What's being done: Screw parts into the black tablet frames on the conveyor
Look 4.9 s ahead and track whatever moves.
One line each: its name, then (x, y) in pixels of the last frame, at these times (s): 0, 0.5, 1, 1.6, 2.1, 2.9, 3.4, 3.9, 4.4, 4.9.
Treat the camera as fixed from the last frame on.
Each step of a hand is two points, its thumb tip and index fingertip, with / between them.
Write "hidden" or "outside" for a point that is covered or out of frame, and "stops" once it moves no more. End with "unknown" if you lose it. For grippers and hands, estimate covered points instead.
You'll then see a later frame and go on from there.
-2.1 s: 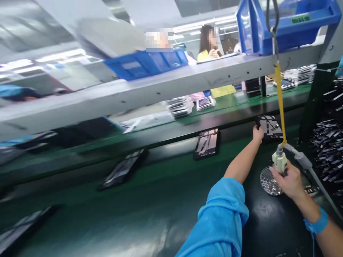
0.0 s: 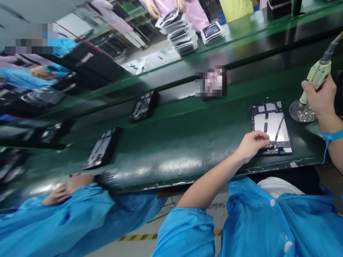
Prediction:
black tablet frame: (271, 128) (269, 128) (269, 130) (270, 127) (270, 127) (269, 107) (268, 106) stops
pale green electric screwdriver: hidden (310, 72) (310, 72) (310, 72) (310, 72) (318, 72) (309, 80) (308, 81) (303, 86) (284, 97)
left hand: (271, 143)/(268, 140) (275, 150)/(273, 147) (270, 151)/(275, 147) (272, 154)/(276, 150) (270, 155)/(275, 151) (273, 129)/(276, 127) (272, 129)/(275, 126) (272, 129)/(276, 126) (273, 127)/(276, 126) (274, 127)/(276, 124)

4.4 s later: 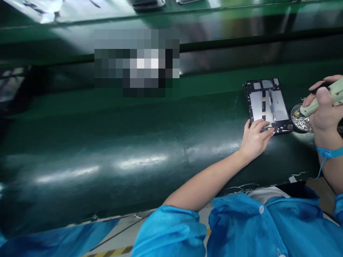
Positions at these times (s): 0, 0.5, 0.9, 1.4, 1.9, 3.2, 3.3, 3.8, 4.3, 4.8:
black tablet frame: (268, 106) (263, 107) (263, 107) (266, 107) (267, 107) (261, 107) (260, 108) (263, 106) (247, 63) (236, 60)
pale green electric screwdriver: (328, 97) (309, 110) (309, 111) (326, 98) (325, 91) (301, 112) (301, 112) (300, 113) (341, 102) (336, 93)
left hand: (271, 134)/(274, 132) (273, 134)/(274, 131) (272, 134)/(274, 131) (272, 134)/(274, 131) (271, 134)/(274, 131) (273, 137)/(273, 127) (273, 137)/(273, 128) (271, 135)/(272, 130) (246, 87)/(248, 80) (258, 127)/(259, 124)
right hand: (313, 90)/(319, 85) (286, 113)/(291, 103) (282, 116)/(289, 105) (315, 91)/(320, 87) (305, 91)/(311, 88) (278, 115)/(281, 107) (277, 116)/(281, 108) (278, 117)/(284, 107) (316, 98)/(319, 96) (315, 93)/(332, 86)

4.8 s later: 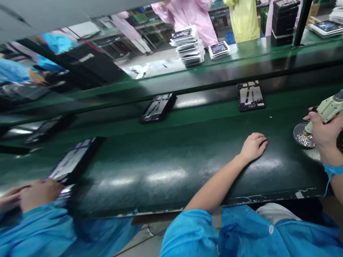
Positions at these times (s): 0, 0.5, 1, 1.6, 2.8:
right hand: (308, 112)/(323, 106) (308, 113)/(320, 107) (306, 113)/(318, 106) (304, 114)/(315, 107) (303, 114)/(312, 110)

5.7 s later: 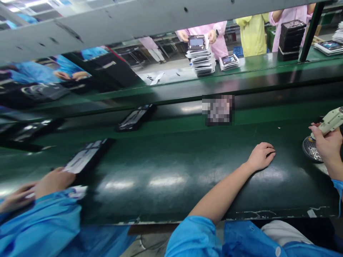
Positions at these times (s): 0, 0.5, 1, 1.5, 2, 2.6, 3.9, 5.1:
right hand: (311, 127)/(319, 123) (311, 126)/(319, 123) (310, 126)/(317, 123) (310, 126)/(316, 124) (310, 126)/(316, 123) (310, 125)/(315, 124) (310, 126)/(314, 124) (325, 125)/(317, 130)

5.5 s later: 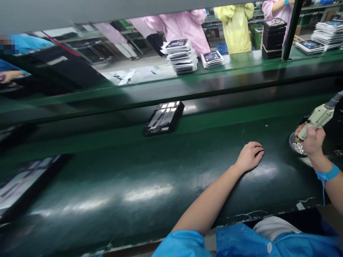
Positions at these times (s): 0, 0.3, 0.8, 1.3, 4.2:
right hand: (308, 124)/(302, 129) (303, 126)/(301, 128) stops

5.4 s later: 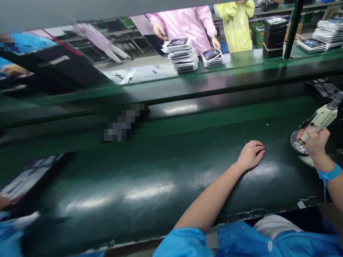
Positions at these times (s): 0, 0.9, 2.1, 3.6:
pale green electric screwdriver: (319, 121) (309, 121) stops
left hand: (264, 151)/(266, 150) (281, 143)/(280, 136) (247, 119)/(245, 117) (237, 118)/(238, 116)
right hand: (305, 129)/(303, 133) (285, 134)/(293, 131) (289, 128)/(296, 129) (292, 126)/(296, 127)

